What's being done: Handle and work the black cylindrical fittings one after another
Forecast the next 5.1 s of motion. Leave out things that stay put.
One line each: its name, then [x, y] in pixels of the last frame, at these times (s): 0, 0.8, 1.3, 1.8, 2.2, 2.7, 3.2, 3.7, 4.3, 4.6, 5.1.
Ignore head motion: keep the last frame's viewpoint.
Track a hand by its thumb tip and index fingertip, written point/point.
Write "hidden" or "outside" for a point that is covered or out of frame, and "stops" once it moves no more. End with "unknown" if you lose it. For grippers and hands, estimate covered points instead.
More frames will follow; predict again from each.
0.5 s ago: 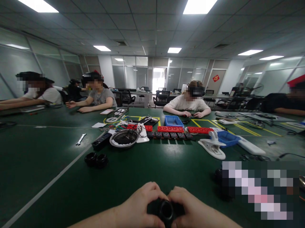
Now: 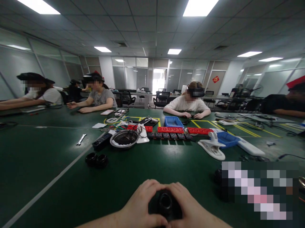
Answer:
black cylindrical fitting: [165, 203] [165, 204] [165, 207] [166, 207] [165, 204] [167, 212] [165, 206] [165, 207] [164, 209] [164, 207] [165, 213]
left hand: [168, 227]/[168, 192] [160, 222]/[166, 196] [161, 227]/[166, 200] [166, 227]/[167, 200] [164, 222]/[162, 199] outside/[171, 207] outside/[165, 201] outside/[165, 202] outside/[165, 203] outside/[163, 201] outside/[165, 206]
right hand: outside/[162, 192] outside/[161, 200] outside/[168, 206] outside/[166, 211] outside/[169, 205] outside/[168, 214] outside/[164, 202] outside/[168, 208] outside/[167, 213] outside/[168, 209] outside/[164, 213]

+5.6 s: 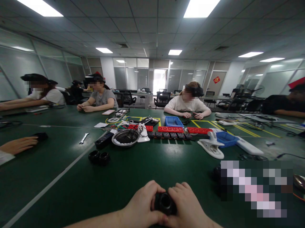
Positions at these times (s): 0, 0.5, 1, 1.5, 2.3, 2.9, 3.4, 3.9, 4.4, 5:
left hand: [165, 225]/[163, 197] outside/[166, 201] [166, 226]/[165, 196] [165, 221]/[164, 195] [164, 219]/[164, 195] [164, 225]/[169, 198] [166, 215]/[164, 195] [164, 224]/[167, 200] [163, 216]/[166, 194] [164, 215]/[162, 195]
right hand: [161, 225]/[168, 204] outside/[166, 209] outside/[161, 200] [161, 218]/[168, 202] outside/[164, 198] [172, 224]/[166, 207] outside/[165, 199] outside/[167, 206] outside/[159, 196] [161, 221]/[169, 202]

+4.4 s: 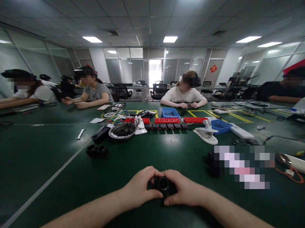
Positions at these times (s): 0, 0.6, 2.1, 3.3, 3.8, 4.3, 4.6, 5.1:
left hand: [161, 197]/[163, 179] [162, 196]/[159, 180] [161, 200]/[162, 180] [160, 186]/[160, 177] [163, 194]/[158, 179] [162, 204]/[162, 183] [163, 197]/[158, 181] [160, 196]/[160, 177]
right hand: [165, 208]/[157, 180] [159, 201]/[166, 185] [165, 205]/[159, 188] [162, 201]/[157, 185] [156, 197]/[158, 179] [165, 203]/[162, 191] [157, 194]/[163, 187] [164, 198]/[159, 184]

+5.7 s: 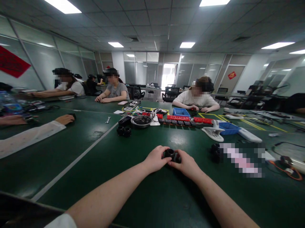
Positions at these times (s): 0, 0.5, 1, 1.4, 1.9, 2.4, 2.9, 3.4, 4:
left hand: [170, 159]/[172, 150] [172, 163]/[173, 153] [170, 163]/[172, 153] [173, 165]/[172, 155] [173, 162]/[172, 152] [173, 165]/[174, 154] [172, 159]/[168, 145] [162, 143]/[155, 133] [165, 151]/[164, 142]
right hand: [169, 162]/[172, 153] [172, 166]/[173, 161] [170, 167]/[170, 155] [171, 166]/[174, 161] [174, 167]/[171, 153] [172, 168]/[173, 162] [174, 162]/[175, 152] [187, 143]/[187, 136] [182, 143]/[190, 129]

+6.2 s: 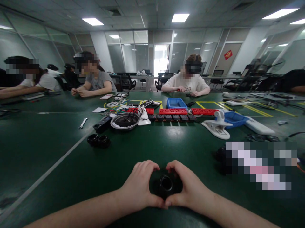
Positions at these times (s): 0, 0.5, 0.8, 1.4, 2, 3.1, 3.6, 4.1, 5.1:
left hand: [168, 211]/[160, 173] [166, 205]/[167, 183] [166, 215]/[160, 179] [163, 202]/[164, 181] [167, 204]/[162, 182] [166, 206]/[168, 182] [170, 209]/[161, 182] [162, 209]/[167, 177] [162, 205]/[166, 174]
right hand: [165, 210]/[166, 173] [171, 202]/[159, 180] [167, 211]/[167, 174] [172, 199]/[160, 175] [167, 202]/[165, 182] [169, 199]/[158, 180] [164, 203]/[165, 180] [168, 201]/[157, 175] [168, 202]/[158, 173]

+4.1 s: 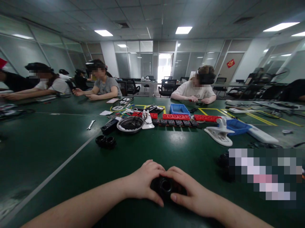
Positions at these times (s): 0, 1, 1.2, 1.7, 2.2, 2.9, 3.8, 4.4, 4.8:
left hand: [165, 209]/[170, 178] [165, 205]/[169, 176] [167, 211]/[161, 177] [164, 203]/[169, 185] [169, 201]/[162, 183] [170, 204]/[167, 183] [170, 204]/[167, 183] [170, 202]/[168, 180] [168, 201]/[165, 182]
right hand: [171, 199]/[160, 176] [171, 201]/[162, 174] [165, 204]/[166, 175] [174, 202]/[162, 181] [168, 200]/[167, 180] [166, 204]/[161, 178] [177, 179]/[175, 166] [170, 202]/[161, 173] [170, 194]/[167, 178]

